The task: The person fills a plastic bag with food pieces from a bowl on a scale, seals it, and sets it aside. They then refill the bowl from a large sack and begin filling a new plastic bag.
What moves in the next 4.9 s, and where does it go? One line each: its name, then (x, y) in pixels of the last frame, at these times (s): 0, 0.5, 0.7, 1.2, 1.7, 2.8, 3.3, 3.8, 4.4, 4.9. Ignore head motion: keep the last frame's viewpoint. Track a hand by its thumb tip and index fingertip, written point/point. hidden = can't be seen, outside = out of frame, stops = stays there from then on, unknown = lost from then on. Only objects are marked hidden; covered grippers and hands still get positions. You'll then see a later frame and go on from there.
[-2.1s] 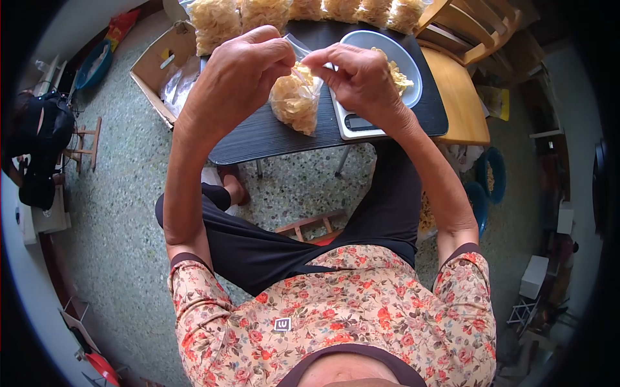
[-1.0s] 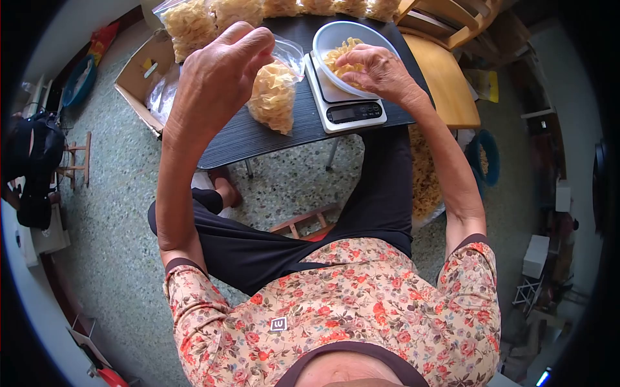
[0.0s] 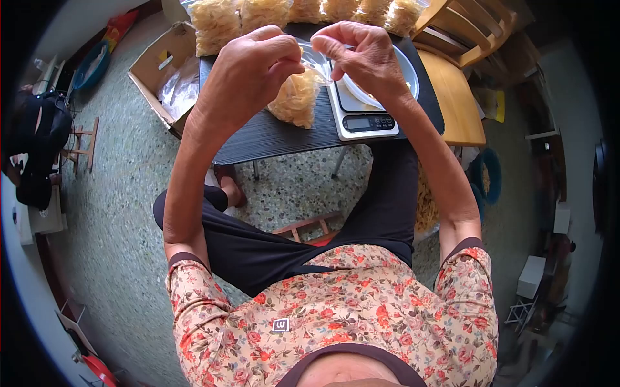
pinch of yellow food pieces: hidden hidden hidden (371, 67) (402, 51) hidden hidden hidden hidden hidden
pinch of yellow food pieces: hidden hidden hidden hidden hidden hidden hidden (360, 69) (394, 49) hidden
right hand: (310, 47)/(313, 44) (284, 123)/(290, 90) (314, 89)/(305, 64) (367, 67)/(375, 68) (400, 46)/(396, 49) (285, 117)/(290, 89) (365, 64)/(366, 52) (360, 68)/(361, 65) (404, 45)/(394, 41) (299, 60)/(302, 53)

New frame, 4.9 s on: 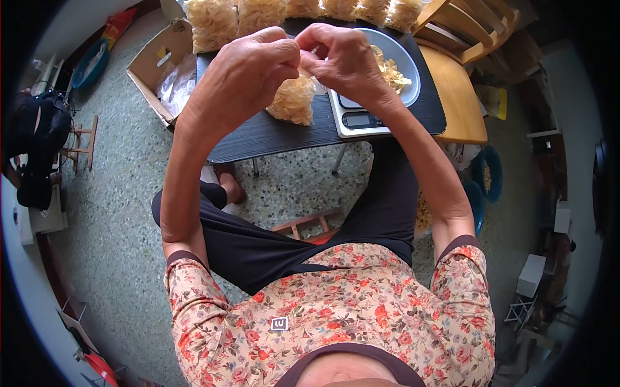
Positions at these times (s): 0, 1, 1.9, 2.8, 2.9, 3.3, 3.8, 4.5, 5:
pinch of yellow food pieces: hidden (384, 65) (398, 42) hidden hidden hidden hidden hidden hidden
pinch of yellow food pieces: hidden hidden hidden hidden hidden hidden hidden (369, 60) (361, 28)
left hand: (293, 67)/(291, 63) (299, 64)/(293, 60) (301, 64)/(295, 59) (283, 62)/(279, 57) (289, 64)/(283, 58) (291, 59)/(284, 56) (296, 59)/(287, 56) (300, 61)/(291, 56) (300, 63)/(293, 59)
right hand: (296, 56)/(299, 49) (381, 70)/(387, 59) (403, 42)/(399, 37) (301, 78)/(293, 70) (286, 106)/(289, 87) (301, 89)/(299, 78) (363, 54)/(364, 48) (371, 60)/(370, 55) (373, 34)/(360, 27)

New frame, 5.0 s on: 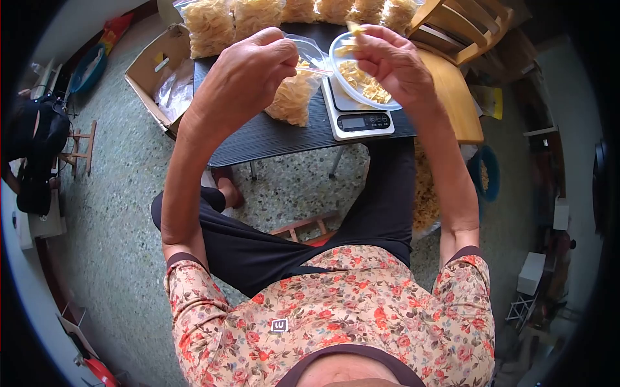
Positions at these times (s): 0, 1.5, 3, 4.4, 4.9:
right hand: (366, 37)/(354, 31) (360, 72)/(361, 52) (293, 68)/(291, 63) (376, 69)/(371, 54) (368, 75)/(362, 67)

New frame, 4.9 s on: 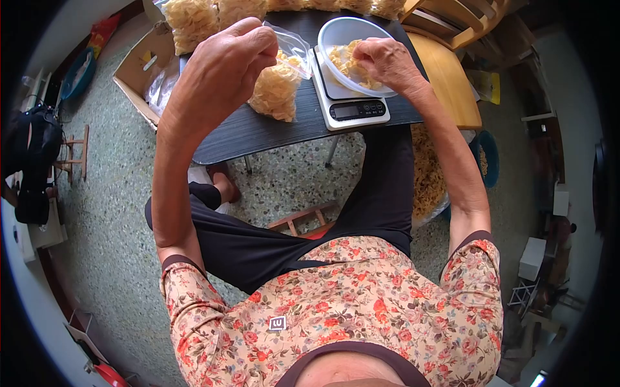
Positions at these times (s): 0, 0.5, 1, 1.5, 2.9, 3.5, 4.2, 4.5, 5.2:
clear zip bag of yellow food pieces: (277, 83) (277, 82) (272, 88) (276, 84) (278, 85) (269, 90) (264, 89) (263, 89) (224, 79)
pinch of yellow food pieces: (356, 54) (378, 38) hidden hidden hidden hidden hidden hidden hidden
clump of yellow food pieces: hidden hidden hidden hidden (375, 27) (276, 36) (276, 41) hidden hidden
left hand: (274, 56)/(267, 54) (275, 56)/(269, 53) (269, 63)/(264, 55) (269, 58)/(265, 56) (278, 60)/(272, 55) (264, 62)/(263, 57) (254, 57)/(249, 52) (252, 57)/(247, 52) (210, 46)/(204, 42)
right hand: (360, 61)/(354, 53) (385, 41)/(379, 36) (286, 67)/(282, 63) (340, 39)/(328, 30) (393, 27)/(383, 20) (278, 64)/(276, 55) (280, 63)/(269, 60) (301, 28)/(297, 20) (285, 84)/(274, 58)

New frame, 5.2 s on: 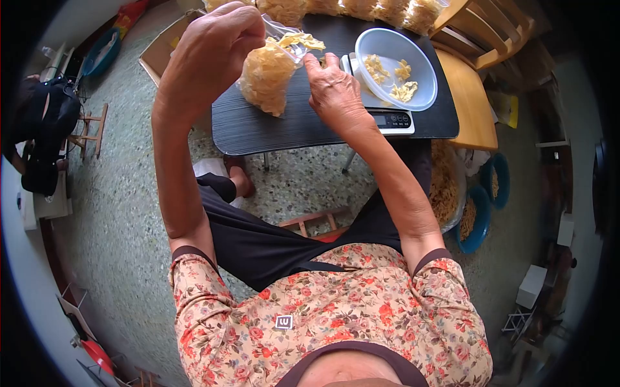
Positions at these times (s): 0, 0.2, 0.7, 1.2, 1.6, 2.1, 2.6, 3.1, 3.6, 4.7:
clear zip bag of yellow food pieces: (268, 73) (272, 73) (293, 76) (303, 78) (302, 82) (303, 81) (306, 81) (311, 83) (315, 86) (323, 82)
small yellow food piece: hidden (322, 68) (352, 37) hidden hidden hidden hidden hidden hidden hidden
left hand: (258, 38)/(253, 33) (263, 40)/(259, 35) (298, 39)/(295, 33) (293, 42)/(291, 37) (303, 55)/(307, 37) (298, 59)/(299, 50) (304, 55)/(301, 48) (307, 73)/(308, 71) (316, 76)/(313, 72) (308, 77)/(322, 70)
right hand: (320, 87)/(311, 60) (317, 92)/(315, 78) (355, 59)/(369, 38) (358, 61)/(358, 54) (335, 65)/(334, 53) (328, 66)/(335, 55) (334, 58)/(338, 52) (342, 54)/(338, 50) (344, 59)/(338, 48) (343, 42)/(345, 30)

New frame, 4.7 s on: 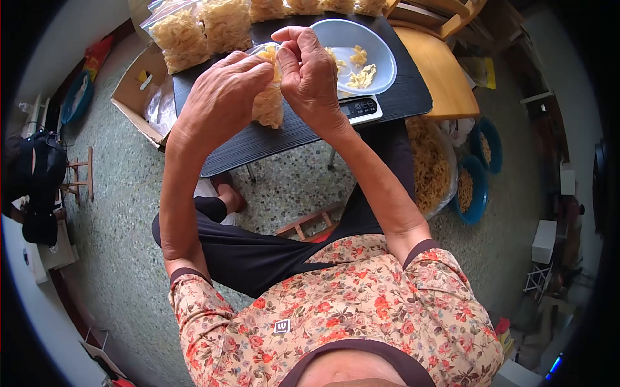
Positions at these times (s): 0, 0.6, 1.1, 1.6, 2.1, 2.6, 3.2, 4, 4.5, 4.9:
pinch of yellow food pieces: hidden (325, 60) (325, 60) (325, 60) (327, 52) (310, 22) hidden hidden hidden hidden
pinch of yellow food pieces: hidden hidden hidden hidden hidden hidden hidden (329, 69) (348, 49) (281, 44)
left hand: (254, 88)/(265, 78) (255, 75)/(249, 67) (260, 80)/(249, 72) (253, 79)/(252, 71) (258, 74)/(255, 67) (260, 72)/(260, 65) (253, 72)/(252, 69) (260, 74)/(261, 69) stops
right hand: (280, 46)/(279, 33) (355, 50)/(356, 42) (352, 55)/(348, 46) (316, 63)/(332, 48) (334, 52)/(336, 50) (312, 21)/(305, 15) (330, 56)/(320, 41) (337, 74)/(328, 67) (348, 43)/(345, 38) (280, 39)/(278, 28)

